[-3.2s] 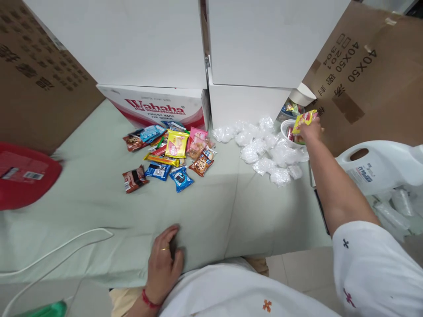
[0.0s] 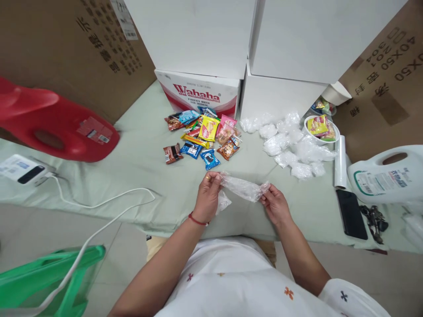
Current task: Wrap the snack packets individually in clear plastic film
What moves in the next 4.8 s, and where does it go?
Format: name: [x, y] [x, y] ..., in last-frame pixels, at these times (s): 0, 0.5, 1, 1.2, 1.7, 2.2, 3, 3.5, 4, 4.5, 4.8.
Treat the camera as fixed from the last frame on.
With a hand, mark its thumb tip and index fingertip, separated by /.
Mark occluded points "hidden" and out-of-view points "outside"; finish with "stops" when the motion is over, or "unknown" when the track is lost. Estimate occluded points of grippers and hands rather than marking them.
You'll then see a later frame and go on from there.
clear plastic film sheet: [243, 188] [251, 190] [245, 188] [245, 191] [249, 193] [244, 187] [244, 182] [243, 189] [248, 188] [251, 192] [256, 195]
left hand: [221, 175]/[219, 179] [225, 175]/[226, 179] [236, 186]/[227, 180] [238, 188]/[230, 182] [243, 183]/[240, 184] [213, 174]/[207, 170] [244, 193]/[242, 198] [249, 183]/[243, 181] [238, 183]/[238, 186] [231, 198]/[230, 176] [244, 189]/[238, 165]
right hand: [263, 188]/[263, 190] [280, 191]/[277, 189] [280, 192]/[271, 186] [267, 196]/[260, 192] [261, 196]/[260, 196] [270, 198]/[269, 197] [266, 200]/[264, 199] [262, 210]/[258, 207] [261, 183]/[260, 188] [276, 187]/[274, 192] [275, 191]/[273, 196]

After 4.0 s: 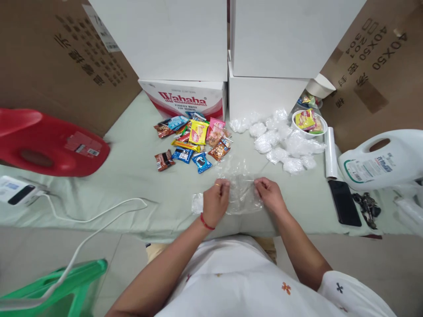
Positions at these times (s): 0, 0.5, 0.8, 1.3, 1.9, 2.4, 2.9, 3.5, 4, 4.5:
clear plastic film sheet: [241, 188] [245, 191] [251, 193] [246, 188] [242, 198] [246, 192] [246, 187] [242, 195] [236, 196] [236, 196]
orange-brown snack packet: [219, 151] [219, 151] [219, 151] [219, 151] [219, 151] [219, 151] [219, 151] [219, 151] [225, 149] [239, 191]
left hand: [228, 184]/[229, 186] [223, 199]/[220, 177] [236, 189]/[229, 165] [235, 179]/[233, 186] [223, 176]/[221, 181] [232, 178]/[233, 175] [229, 182]/[231, 171] [233, 190]/[233, 175] [232, 190]/[231, 174] [221, 183]/[226, 172]
right hand: [253, 182]/[253, 186] [268, 184]/[267, 189] [267, 187]/[266, 193] [248, 194]/[253, 176] [264, 178]/[263, 184] [268, 169]/[267, 175] [233, 228]/[223, 222] [242, 201]/[234, 201] [228, 154]/[224, 145] [235, 193]/[233, 183]

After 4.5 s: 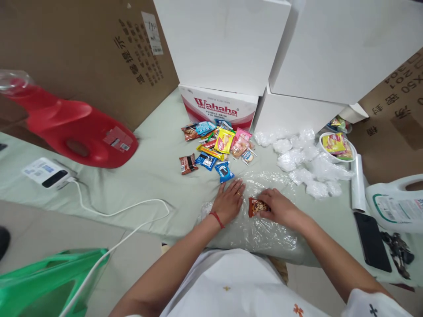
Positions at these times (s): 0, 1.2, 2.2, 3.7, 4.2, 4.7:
clear plastic film sheet: [259, 213] [259, 213] [267, 214] [258, 194] [256, 203] [263, 201]
orange-brown snack packet: [258, 207] [260, 205] [260, 205] [260, 205] [260, 201] [260, 198]
dark brown snack packet: [188, 164] [261, 205] [263, 202] [263, 202] [261, 200] [262, 197]
left hand: [242, 197]/[247, 185] [241, 198]/[244, 185] [246, 230]/[251, 219] [241, 191]/[232, 170] [230, 191]/[233, 193] [248, 197]/[242, 195]
right hand: [256, 209]/[254, 199] [265, 213]/[257, 196] [298, 241]/[289, 228] [262, 176]/[258, 174] [270, 214]/[255, 211] unknown

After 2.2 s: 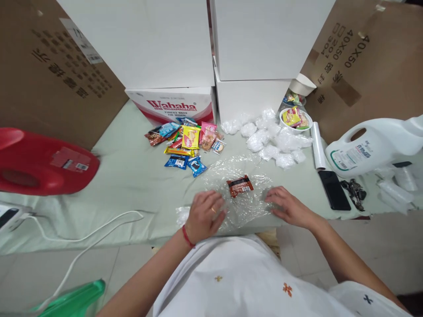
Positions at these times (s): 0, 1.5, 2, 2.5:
clear plastic film sheet: [239, 192] [233, 178] [231, 186] [235, 182]
left hand: [224, 211]/[226, 201] [218, 180]/[204, 163] [206, 182]/[209, 184] [222, 182]/[216, 182]
right hand: [271, 208]/[262, 199] [233, 161]/[230, 161] [246, 192]/[232, 194] unknown

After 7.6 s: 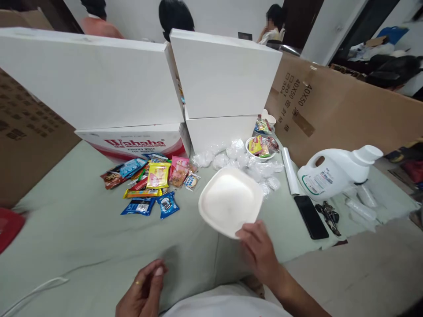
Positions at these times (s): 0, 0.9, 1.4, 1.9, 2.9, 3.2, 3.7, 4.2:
yellow snack packet in film: [256, 144] [256, 144] [264, 144] [269, 138] [268, 143] stops
clear plastic film sheet: [270, 144] [270, 144] [278, 141] [281, 137] [280, 142] stops
clear plastic film sheet: hidden [134, 291] [134, 291] [134, 291] [147, 279] [164, 256] [179, 253] [190, 254]
dark brown snack packet: [270, 144] [270, 144] [278, 141] [281, 137] [280, 142] stops
white square dish: [231, 202] [205, 244] [205, 244] [205, 244] [243, 169] [248, 167] stops
round white bowl of snacks: [260, 150] [265, 152] [268, 149] [272, 143] [271, 147] stops
left hand: [162, 266]/[164, 258] [178, 276]/[175, 274] [180, 269]/[177, 270] [171, 251]/[163, 251] [132, 289]/[132, 294] [150, 267]/[150, 273] [176, 253]/[177, 260] [161, 263]/[164, 269]
right hand: [245, 239]/[236, 237] [273, 161]/[272, 160] [272, 156]/[270, 155] [274, 144]/[275, 147] [244, 196]/[244, 193] [221, 206]/[220, 202] [188, 260]/[184, 261] [209, 232]/[214, 228]

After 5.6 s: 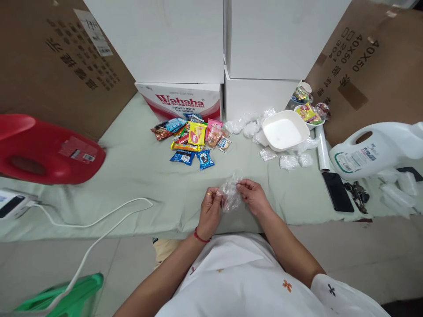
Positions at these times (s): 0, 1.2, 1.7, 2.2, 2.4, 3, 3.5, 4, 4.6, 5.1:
clear plastic film sheet: [230, 193] [236, 183] [235, 185] [230, 181] [236, 187] [229, 186] [239, 189] [235, 192] [236, 196] [234, 192]
small blue snack packet: [205, 159] [205, 159] [205, 159] [205, 159] [205, 159] [205, 159] [205, 159] [205, 159] [205, 159] [206, 150]
left hand: [218, 190]/[218, 194] [215, 170]/[219, 174] [231, 183]/[227, 175] [202, 172]/[202, 177] [205, 174]/[206, 179] [196, 180]/[198, 185] [218, 187]/[222, 180] [217, 185]/[220, 173] stops
right hand: [237, 184]/[239, 184] [263, 187]/[263, 189] [241, 165]/[243, 168] [265, 183]/[264, 186] [270, 185]/[268, 185] [258, 166]/[259, 171] [256, 182]/[257, 170] [253, 211]/[249, 204] [234, 172]/[234, 174] [206, 154]/[211, 147]

